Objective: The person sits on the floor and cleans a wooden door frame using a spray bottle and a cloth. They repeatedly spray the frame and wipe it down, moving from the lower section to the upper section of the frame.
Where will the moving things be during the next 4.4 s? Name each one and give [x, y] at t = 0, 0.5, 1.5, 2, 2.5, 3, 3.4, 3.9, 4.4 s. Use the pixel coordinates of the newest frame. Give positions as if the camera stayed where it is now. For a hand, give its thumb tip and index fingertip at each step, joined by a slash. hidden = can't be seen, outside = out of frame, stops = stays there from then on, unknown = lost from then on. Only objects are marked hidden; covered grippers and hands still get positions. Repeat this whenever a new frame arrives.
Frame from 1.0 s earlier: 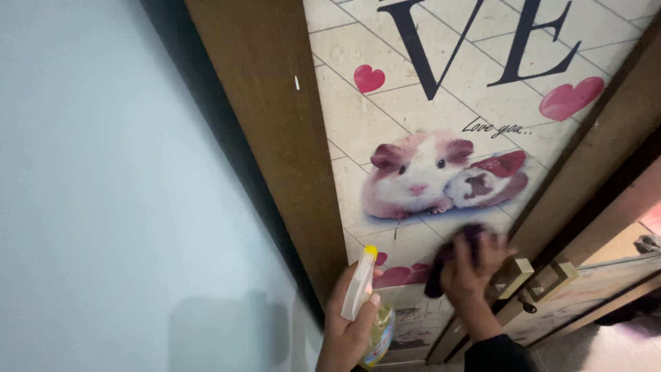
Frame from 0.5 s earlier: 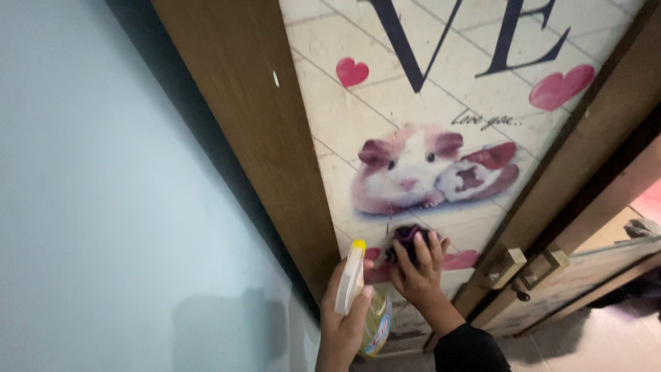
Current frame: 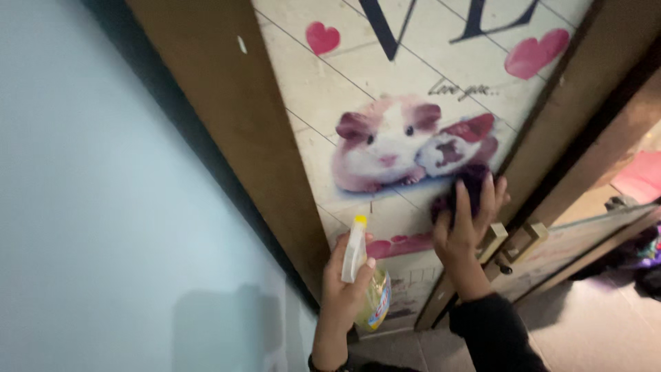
spray bottle with yellow nozzle: [367, 277] [371, 277] [365, 282] [343, 283] [319, 283] [312, 285] [316, 291] [326, 300] [354, 281]
dark purple cloth: [465, 194] [430, 229] [477, 213] [437, 178] [386, 227] [363, 204] [371, 229] [358, 235] [429, 231]
left hand: [371, 263]/[366, 235] [377, 265]/[369, 235] [375, 270]/[366, 238] [355, 279]/[343, 245] [324, 279]/[316, 246] [313, 268]/[307, 248] [314, 272]/[309, 252] [324, 288]/[318, 264] [360, 270]/[355, 248]
right hand: [451, 211]/[457, 185] [422, 238]/[419, 219] [473, 216]/[475, 194] [424, 195]/[434, 168] [383, 243]/[373, 228] [353, 224]/[346, 210] [362, 242]/[354, 227] [346, 259]/[338, 241] [425, 234]/[421, 221]

